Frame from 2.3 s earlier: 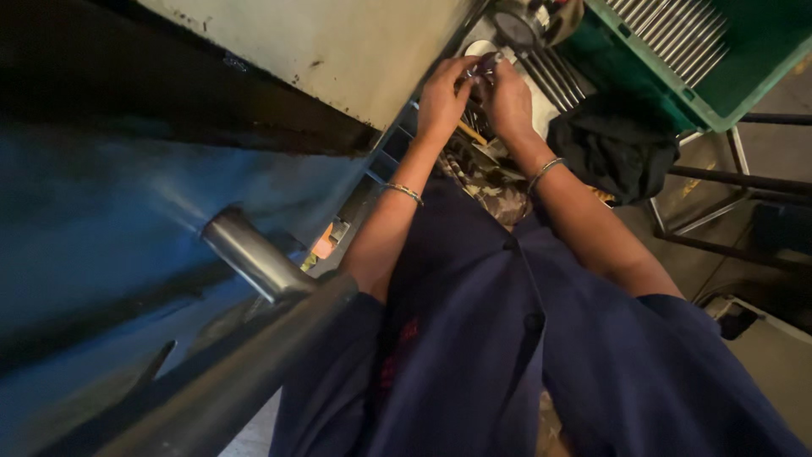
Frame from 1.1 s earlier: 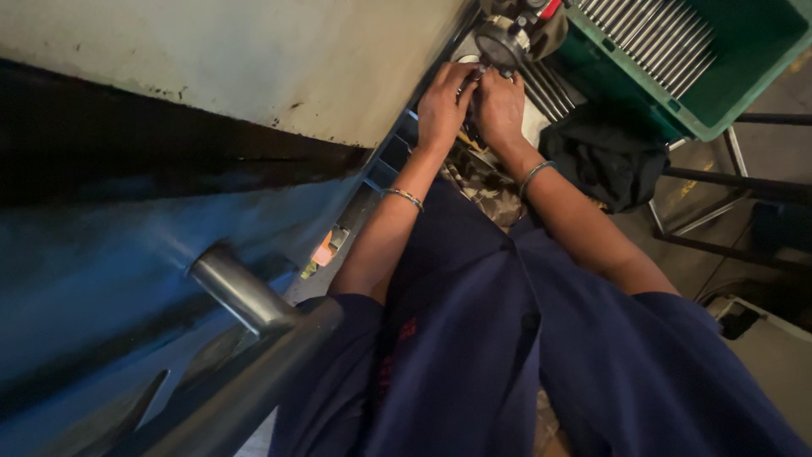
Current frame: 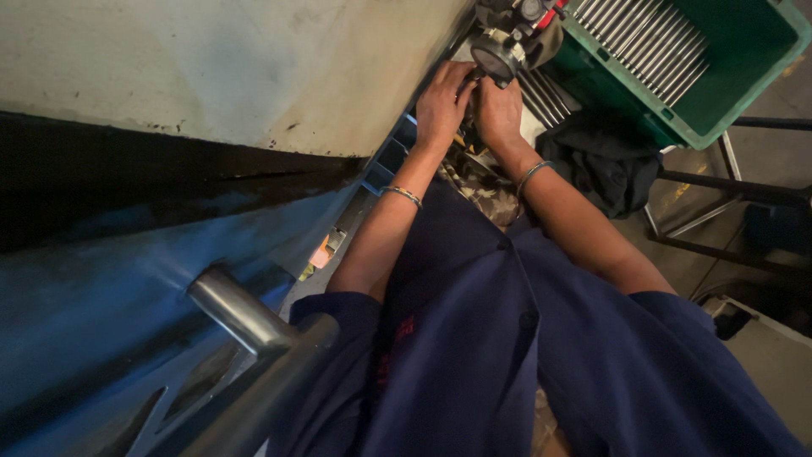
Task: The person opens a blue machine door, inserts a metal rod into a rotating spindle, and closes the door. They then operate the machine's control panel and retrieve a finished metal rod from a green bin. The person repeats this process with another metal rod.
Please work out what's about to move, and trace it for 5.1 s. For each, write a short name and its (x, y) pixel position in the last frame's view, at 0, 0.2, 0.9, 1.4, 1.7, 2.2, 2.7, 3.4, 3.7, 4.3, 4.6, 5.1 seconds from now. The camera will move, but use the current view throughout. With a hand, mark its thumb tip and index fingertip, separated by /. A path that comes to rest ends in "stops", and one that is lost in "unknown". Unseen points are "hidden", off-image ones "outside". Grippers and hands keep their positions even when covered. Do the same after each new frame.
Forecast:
shiny metal rod: (475, 79) (473, 80) (483, 83) (489, 86) (490, 82) (507, 85) (528, 85) (505, 110) (501, 110) (504, 109) stops
dark C-shaped snap gauge: hidden hidden hidden hidden hidden (457, 69) (472, 96) (491, 92) (495, 96) (478, 91) (469, 76) (466, 72)
left hand: (473, 81)/(472, 64) (472, 82)/(471, 65) (483, 83)/(482, 66) (487, 83)/(475, 63) (485, 89)/(490, 72) (457, 107)/(453, 93) (460, 76)/(465, 65) (488, 73)/(503, 72) (496, 77)/(510, 77) (470, 65)/(484, 61) (455, 86)/(458, 75) (466, 103)/(464, 93)
right hand: (477, 91)/(479, 74) (478, 93)/(479, 80) (488, 92)/(487, 79) (493, 93)/(489, 82) (488, 94)/(497, 79) (499, 101)/(510, 88) (520, 110)/(532, 83) (514, 122)/(515, 112) (513, 123)/(513, 116) (516, 123)/(513, 118) stops

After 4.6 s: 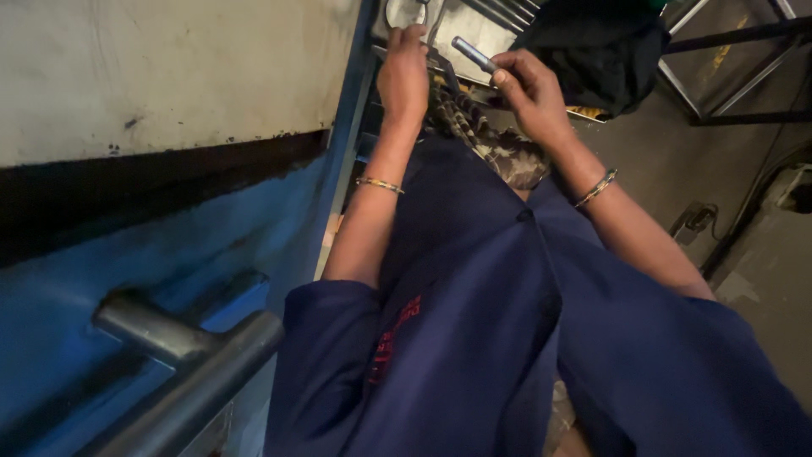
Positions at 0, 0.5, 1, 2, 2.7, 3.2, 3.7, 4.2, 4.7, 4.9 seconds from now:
shiny metal rod: (482, 61) (485, 63) (488, 57) (473, 80) (467, 74) (469, 76) (465, 77) stops
left hand: (420, 47)/(420, 34) (437, 61)/(432, 51) (447, 72)/(434, 64) (450, 41)/(467, 60) (456, 42)/(471, 58) (459, 42)/(475, 59) (460, 48)/(474, 63) (460, 49)/(477, 62) stops
right hand: (496, 76)/(494, 68) (498, 76)/(496, 71) (501, 73)/(498, 66) (491, 90)/(487, 83) (487, 86)/(479, 86) (490, 82)/(477, 93) (477, 93)/(483, 82) (481, 88)/(481, 86) (484, 84)/(475, 97) (485, 87)/(475, 97)

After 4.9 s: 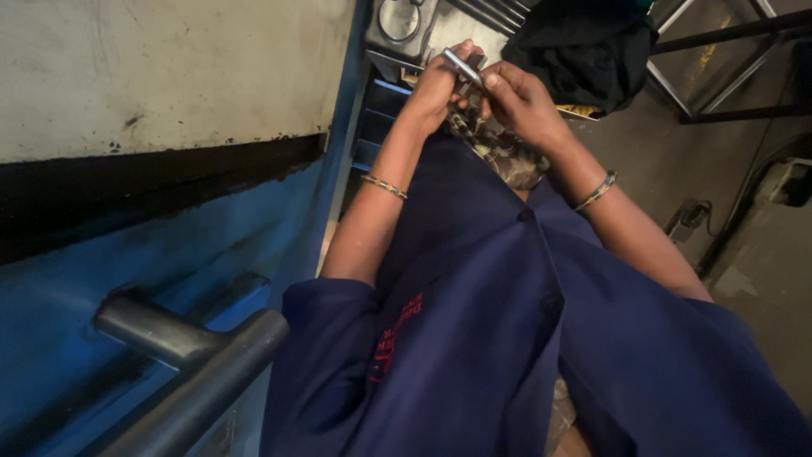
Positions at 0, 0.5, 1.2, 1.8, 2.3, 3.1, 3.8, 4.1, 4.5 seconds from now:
shiny metal rod: (466, 69) (465, 69) (470, 73) (469, 71) (487, 42) (529, 32) outside outside outside
dark flat snap gauge: (471, 66) (472, 66) (482, 67) (476, 63) (448, 40) hidden hidden hidden hidden
left hand: (467, 44)/(482, 56) (469, 42)/(486, 57) (473, 41)/(483, 62) (474, 32)/(483, 54) (458, 48)/(443, 32) (460, 51)/(453, 45) (538, 7)/outside (546, 9)/outside (545, 12)/outside
right hand: (490, 79)/(480, 89) (485, 81)/(487, 84) (474, 93)/(482, 85) (466, 88)/(477, 80) (485, 62)/(495, 60) (526, 35)/(520, 32) outside outside outside

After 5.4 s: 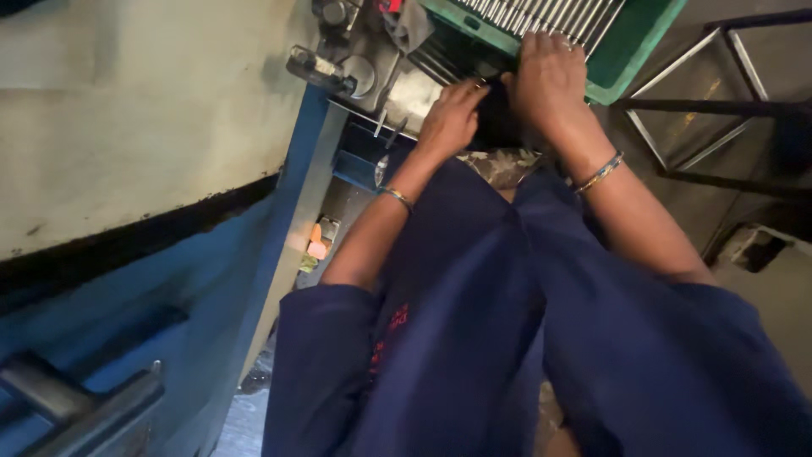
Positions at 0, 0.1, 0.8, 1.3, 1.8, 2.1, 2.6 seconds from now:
shiny metal rod: (433, 75) (433, 75) (447, 91) (447, 87) (457, 92) (391, 176) outside
left hand: (473, 116)/(487, 90) (479, 129)/(494, 101) (463, 127)/(467, 120) (459, 138)/(461, 128) (464, 126)/(459, 99) (422, 149)/(414, 126) (294, 359)/(242, 357)
right hand: (507, 78)/(530, 48) (494, 76)/(510, 44) (478, 108)/(484, 99) (465, 105)/(465, 84) (461, 100)/(475, 83) (421, 133)/(419, 111) (260, 332)/(233, 314)

